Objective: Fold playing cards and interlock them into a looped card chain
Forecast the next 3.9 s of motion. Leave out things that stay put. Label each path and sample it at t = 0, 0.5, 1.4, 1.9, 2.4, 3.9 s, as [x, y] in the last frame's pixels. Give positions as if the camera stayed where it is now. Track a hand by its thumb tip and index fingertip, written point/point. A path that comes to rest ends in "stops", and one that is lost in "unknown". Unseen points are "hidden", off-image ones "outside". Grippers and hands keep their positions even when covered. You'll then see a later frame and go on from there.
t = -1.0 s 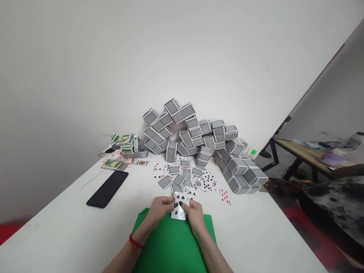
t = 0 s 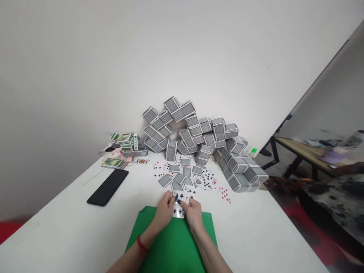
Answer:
right hand: [179, 201]/[181, 206] [182, 199]/[181, 206] [190, 195]/[179, 207] [184, 199]/[181, 203] [180, 203]/[179, 203] [183, 203]/[184, 203]

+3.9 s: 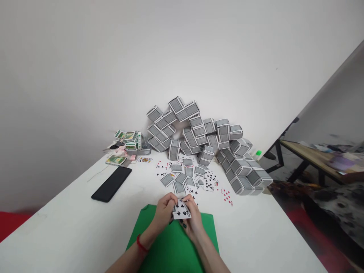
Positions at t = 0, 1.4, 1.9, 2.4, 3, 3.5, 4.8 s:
six of clubs playing card: [181, 211] [182, 202] [179, 200] [180, 199] [178, 202] [184, 195] [181, 206]
clubs playing card with folded ends: [180, 203] [184, 201] [181, 200] [181, 199] [179, 201] [184, 195] [181, 206]
left hand: [175, 202]/[176, 204] [182, 200]/[178, 203] [177, 196]/[174, 200] [177, 197]/[179, 201] [174, 196]/[171, 202] [177, 196]/[179, 195] [179, 202]/[181, 208]

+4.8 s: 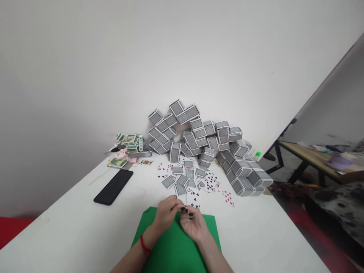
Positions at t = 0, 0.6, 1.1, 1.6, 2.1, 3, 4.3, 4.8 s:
six of clubs playing card: [184, 208] [182, 200] [181, 203] [182, 208] [186, 213] [198, 196] [184, 203] [183, 202]
clubs playing card with folded ends: [184, 208] [182, 200] [181, 203] [182, 206] [184, 208] [183, 201] stops
left hand: [181, 204]/[183, 210] [176, 194]/[178, 201] [176, 198]/[175, 208] [180, 203]/[182, 204] unknown
right hand: [184, 210]/[186, 209] [184, 201]/[184, 209] [180, 203]/[181, 208] [189, 203]/[185, 208] [189, 201]/[185, 206] [202, 194]/[202, 195] [185, 203]/[190, 208] [183, 203]/[188, 209]

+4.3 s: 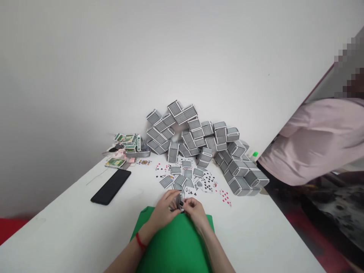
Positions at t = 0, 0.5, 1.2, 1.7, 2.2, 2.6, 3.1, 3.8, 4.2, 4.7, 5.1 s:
six of clubs playing card: [181, 202] [180, 201] [185, 202] [185, 202] [183, 200] [182, 201] [180, 204] [178, 202] [181, 203] [183, 208] [179, 209]
clubs playing card with folded ends: [177, 202] [178, 200] [178, 198] [176, 206] [180, 202] [177, 203] [178, 204] [178, 202] [180, 203] [183, 208] [179, 209]
left hand: [177, 210]/[181, 194] [176, 211]/[182, 193] [175, 194]/[180, 193] [179, 205]/[182, 197] [182, 210]/[184, 195] [181, 212]/[183, 195] [178, 214]/[183, 195] [178, 211]/[182, 193] [182, 207]/[183, 193] [180, 203]/[181, 209] [175, 200]/[176, 208]
right hand: [182, 203]/[187, 207] [180, 202]/[186, 209] [179, 210]/[186, 190] [180, 211]/[185, 192] [186, 206]/[184, 189] [186, 203]/[182, 192] [183, 204]/[180, 209] [184, 202]/[184, 213] [185, 200]/[185, 207] [188, 197]/[186, 207] [184, 204]/[180, 210]

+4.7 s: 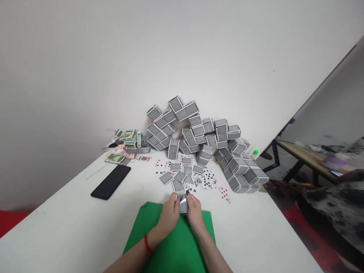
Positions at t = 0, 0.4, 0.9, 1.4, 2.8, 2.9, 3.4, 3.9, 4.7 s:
six of clubs playing card: [183, 204] [178, 205] [180, 202] [172, 188] [173, 186] [173, 187] [172, 186] [173, 189] [176, 196]
clubs playing card with folded ends: [183, 204] [178, 205] [180, 202] [172, 188] [173, 186] [173, 187] [172, 186] [173, 189] [176, 196]
gray-backed clubs playing card: [191, 190] [191, 190] [191, 190] [190, 194] [193, 188] [193, 189] [191, 190] [185, 199] [182, 205]
left hand: [179, 199]/[180, 205] [175, 196]/[175, 204] [174, 197]/[175, 203] [167, 188]/[167, 192] [172, 188]/[168, 190] [172, 188]/[168, 190] [172, 188]/[168, 190] [171, 189]/[170, 192] [176, 193]/[174, 199]
right hand: [188, 194]/[185, 203] [183, 200]/[179, 205] [184, 195]/[181, 203] [187, 200]/[196, 184] [198, 191]/[198, 184] [195, 193]/[197, 183] [193, 194]/[193, 185] [187, 200]/[184, 193] [182, 202]/[182, 201]

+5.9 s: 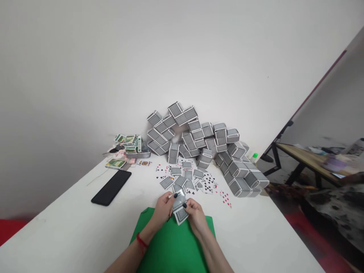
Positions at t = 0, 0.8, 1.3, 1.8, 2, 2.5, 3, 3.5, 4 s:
six of clubs playing card: [178, 199] [182, 197] [181, 207] [179, 217] [179, 219] [173, 201] [169, 197] [159, 190] [157, 187]
clubs playing card with folded ends: [178, 199] [182, 197] [181, 207] [179, 217] [179, 219] [173, 201] [169, 197] [159, 190] [157, 187]
gray-backed clubs playing card: [181, 214] [179, 210] [181, 192] [181, 200] [183, 200] [184, 198] [180, 198] [170, 190] [169, 185]
left hand: [177, 196]/[174, 203] [178, 201]/[175, 211] [173, 198]/[177, 188] [180, 202]/[181, 209] [181, 202]/[183, 207] [177, 201]/[181, 199] [172, 195]/[172, 184] [164, 188]/[162, 185] [161, 185]/[160, 182]
right hand: [185, 205]/[189, 210] [185, 206]/[184, 207] [186, 201]/[182, 204] [183, 205]/[185, 213] [184, 206]/[183, 212] [188, 198]/[183, 198] [181, 197]/[180, 195] [181, 184]/[186, 177] [185, 186]/[187, 185]

